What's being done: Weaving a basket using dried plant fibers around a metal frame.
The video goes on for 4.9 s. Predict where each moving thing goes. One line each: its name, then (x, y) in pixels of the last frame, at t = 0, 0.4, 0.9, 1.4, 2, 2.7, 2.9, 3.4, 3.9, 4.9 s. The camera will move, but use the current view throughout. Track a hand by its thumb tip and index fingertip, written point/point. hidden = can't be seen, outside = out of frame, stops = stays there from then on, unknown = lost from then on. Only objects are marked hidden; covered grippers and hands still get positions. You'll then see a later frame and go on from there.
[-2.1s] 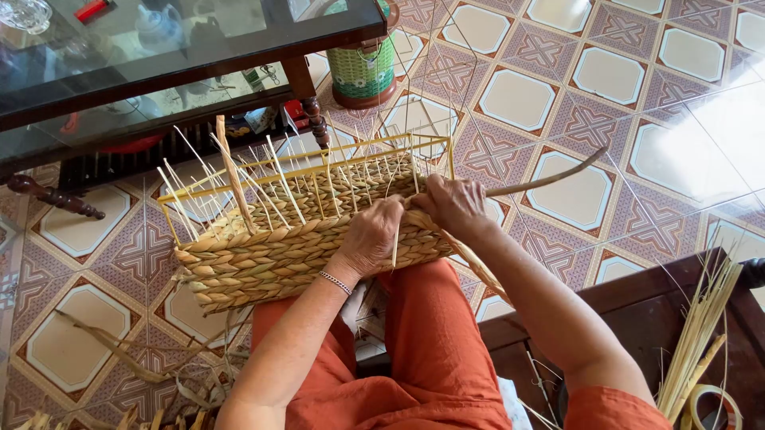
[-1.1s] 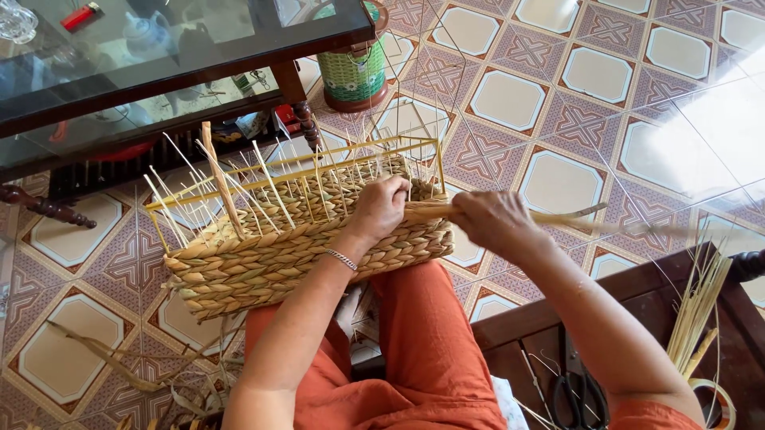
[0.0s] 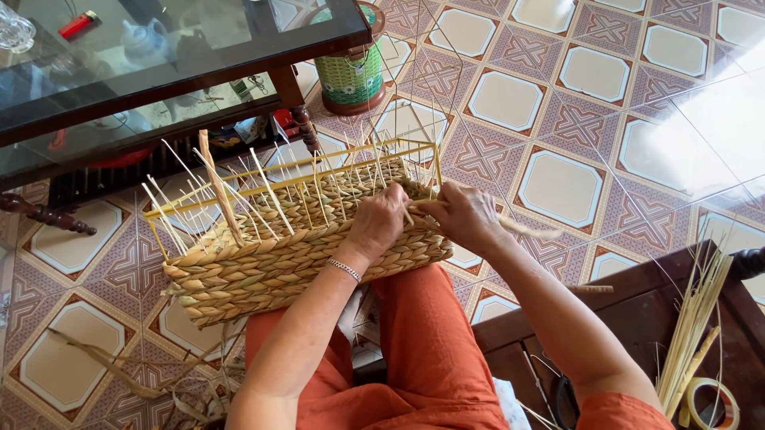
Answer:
short dark-tipped fiber strand: (514, 227) (523, 201) (536, 163) (445, 194) (462, 238) (473, 197) (487, 198) (497, 198) (504, 204) (452, 213)
long pale fiber strand: (574, 288) (560, 278) (491, 227) (490, 235) (445, 216) (486, 241) (479, 236) (509, 116) (509, 141) (435, 124)
left hand: (410, 196)/(399, 201) (415, 192)/(401, 152) (419, 210)/(430, 206) (434, 201)/(424, 209) (422, 211)/(411, 205) (422, 184)/(423, 183) (424, 189)/(431, 170) (429, 196)/(426, 195) (433, 194)/(425, 194) (426, 183)/(421, 183)
right hand: (421, 205)/(446, 209) (436, 243)/(438, 209) (457, 182)/(463, 189) (456, 187)/(456, 199) (431, 194)/(453, 192) (466, 198)/(484, 178) (464, 235)/(469, 226) (453, 182)/(461, 183) (440, 192)/(439, 187) (440, 179)/(432, 171)

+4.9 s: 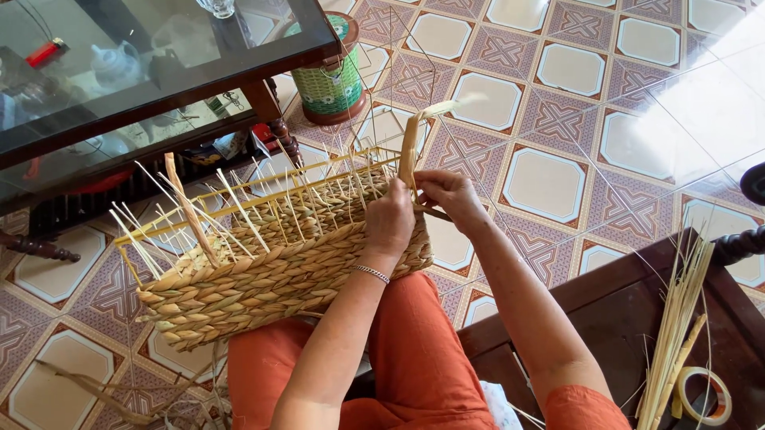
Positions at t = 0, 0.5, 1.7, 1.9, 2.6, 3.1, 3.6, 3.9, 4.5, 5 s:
woven basket with yellow metal frame: (280, 253) (287, 253) (284, 250) (281, 249) (316, 226) (339, 239) (338, 246) (320, 271) (319, 262) (324, 255)
short dark-tipped fiber strand: (438, 215) (438, 220) (456, 232) (443, 231) (410, 282) (291, 376) (322, 372) (314, 393) (327, 264) (273, 298)
long pale fiber strand: (412, 129) (404, 150) (490, 198) (479, 188) (460, 138) (381, 312) (344, 332) (262, 302) (343, 345) (351, 362)
left hand: (408, 187)/(404, 188) (416, 190)/(410, 200) (422, 198)/(413, 214) (424, 196)/(412, 211) (316, 205)/(310, 220) (231, 266)/(241, 279) (247, 269)/(246, 289) (242, 275)/(250, 285) (234, 282)/(224, 267) (263, 307)/(257, 274)
right hand: (423, 183)/(414, 175) (437, 187)/(431, 179) (505, 185)/(505, 186) (480, 189)/(456, 194) (446, 181)/(426, 177) (434, 285)/(462, 257) (302, 332)/(290, 322) (251, 356)/(216, 352) (297, 278)/(291, 260) (298, 300)/(295, 296)

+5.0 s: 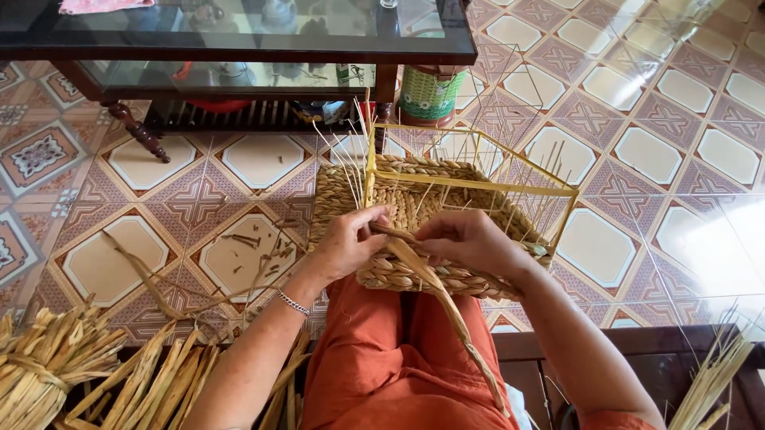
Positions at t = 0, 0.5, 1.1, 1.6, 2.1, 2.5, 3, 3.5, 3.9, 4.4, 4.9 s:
short dark-tipped fiber strand: (400, 234) (412, 222) (408, 237) (387, 225) (378, 226) (379, 224) (383, 223) (449, 250) (406, 228) (403, 229) hidden
long pale fiber strand: (452, 311) (453, 302) (447, 310) (442, 312) (444, 316) (440, 316) (430, 295) (444, 304) (446, 307) (444, 318) (434, 241)
tan dried fiber strand: hidden hidden hidden hidden hidden (275, 368) (338, 351) (424, 313) (491, 282) (501, 275) hidden
left hand: (387, 239)/(390, 211) (393, 223)/(394, 220) (387, 213)/(384, 219) (379, 199)/(377, 185) (237, 379)/(239, 361) (306, 309)/(311, 298) (401, 255)/(398, 240) (393, 219)/(392, 204) (387, 228)/(386, 228) (395, 210)/(391, 218) (410, 218)/(414, 213)
right hand: (427, 242)/(419, 239) (431, 221)/(425, 219) (418, 239)/(434, 244) (397, 253)/(393, 227) (395, 252)/(393, 223) (400, 256)/(397, 229) (420, 254)/(411, 240) unknown

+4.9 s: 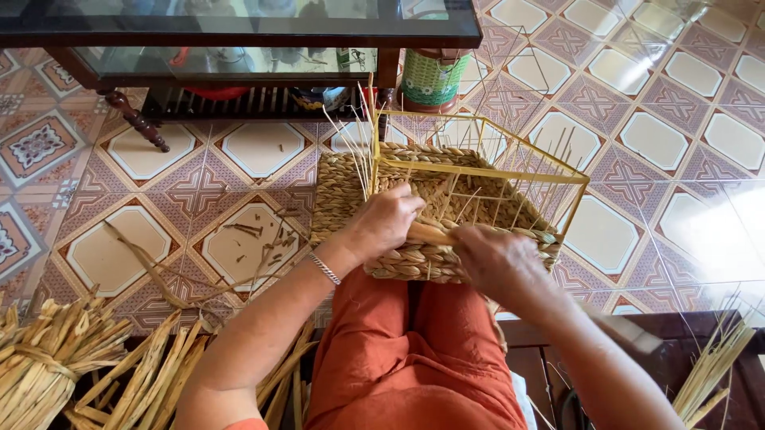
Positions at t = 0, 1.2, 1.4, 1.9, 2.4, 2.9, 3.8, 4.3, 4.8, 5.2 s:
short dark-tipped fiber strand: hidden hidden hidden (437, 212) (419, 159) (418, 159) (428, 153) stops
long pale fiber strand: (436, 235) (473, 289) (467, 284) (467, 280) (458, 264) (493, 231) (533, 228) (477, 211) (535, 255) (474, 230)
tan dried fiber strand: hidden (534, 267) (531, 250) (550, 254) (531, 245) (547, 250) (562, 270) (491, 257) (497, 313) (503, 318)
left hand: (411, 212)/(416, 207) (420, 197)/(414, 203) (420, 198)/(417, 192) (418, 216)/(420, 199) (416, 208)/(415, 189) (417, 207)/(415, 191) (434, 236)/(439, 216) (441, 220)/(434, 212) (437, 216)/(426, 212) (442, 200)/(437, 178)
right hand: (455, 249)/(456, 244) (446, 225)/(458, 226) (455, 243)/(468, 239) (466, 205)/(466, 208) (427, 246)/(441, 225) (455, 218)/(468, 217) (473, 217)/(474, 214) (479, 209)/(487, 210) (449, 218)/(473, 224) (463, 236)/(478, 234)

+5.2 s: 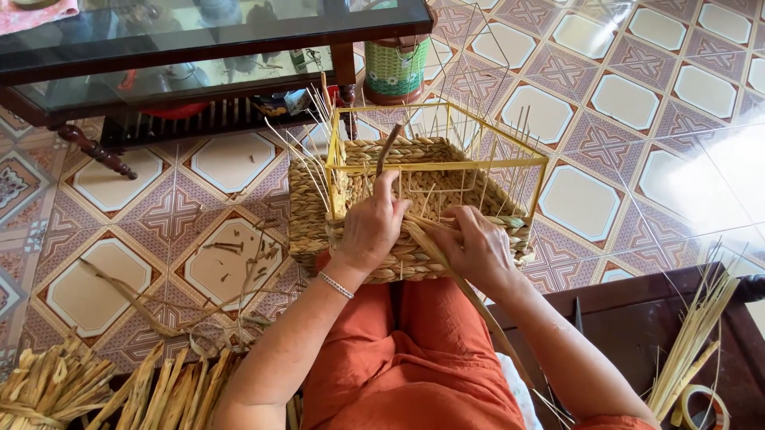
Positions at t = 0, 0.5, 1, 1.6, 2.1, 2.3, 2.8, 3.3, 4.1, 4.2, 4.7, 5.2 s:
woven basket with yellow metal frame: (430, 201) (427, 198) (428, 199) (427, 196) (425, 198) (426, 197) (425, 201) (427, 198) (424, 202) (425, 201) (425, 203) (405, 204)
long pale fiber strand: (442, 225) (544, 233) (521, 214) (532, 237) (518, 242) (474, 226) (483, 201) (472, 149) (476, 191) (398, 190) (367, 239) (448, 222)
tan dried fiber strand: (480, 308) (448, 223) (466, 245) (448, 226) (445, 249) (449, 246) (446, 239) (444, 233) (494, 298) (482, 297) (475, 295) (456, 296)
left hand: (406, 199)/(397, 178) (410, 219)/(424, 200) (425, 217)/(423, 202) (425, 218)/(426, 206) (414, 211)/(408, 217) (418, 203)/(417, 201) (424, 222)/(432, 198) (422, 208)/(416, 189) (405, 240)/(409, 230) (411, 241)/(418, 223) (345, 206)/(330, 212) (316, 197)/(308, 213)
right hand: (432, 232)/(447, 228) (461, 232)/(473, 226) (462, 202)/(468, 200) (441, 215)/(454, 209) (439, 223)/(463, 227) (452, 238)/(464, 221) (481, 211)/(496, 204) (455, 238)/(460, 238) (436, 211)/(431, 200) (445, 209)/(439, 197) (447, 211)/(453, 202) (498, 198)/(489, 212)

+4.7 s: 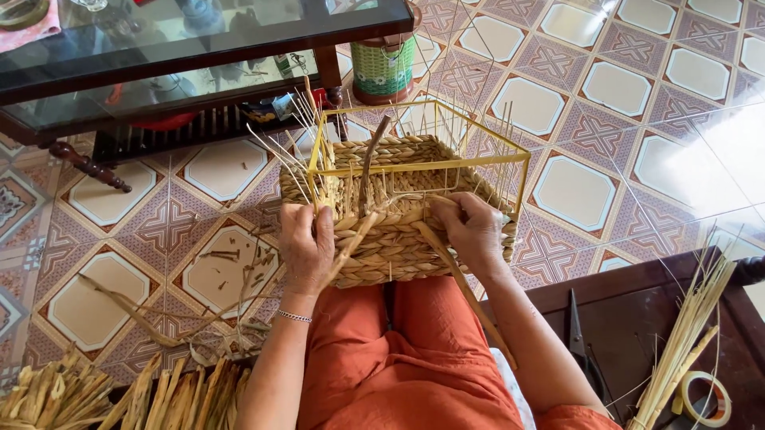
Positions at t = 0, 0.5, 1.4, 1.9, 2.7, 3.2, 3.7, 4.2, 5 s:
woven basket with yellow metal frame: (412, 203) (392, 206) (388, 207) (399, 197) (399, 201) (396, 199) (399, 198) (367, 199) (376, 205)
long pale fiber strand: (356, 242) (436, 221) (472, 231) (495, 231) (549, 273) (472, 287) (492, 292) (443, 296) (459, 297)
tan dried fiber strand: (466, 293) (448, 295) (448, 295) (451, 275) (443, 216) (449, 210) (459, 222) (430, 219) (438, 241)
left hand: (333, 210)/(319, 217) (303, 203)/(297, 219) (301, 221)/(291, 235) (410, 211)/(405, 213) (420, 239)/(433, 212) (436, 221)/(430, 209) (429, 208)/(424, 209) (392, 196)/(387, 191) (405, 217)/(399, 217)
right hand: (434, 210)/(440, 201) (485, 194)/(476, 209) (529, 231)/(510, 236) (452, 269)/(452, 257) (469, 221)/(461, 217) (456, 213)/(463, 212) (463, 223)/(485, 231) (447, 225)/(468, 233) (457, 255)/(470, 256)

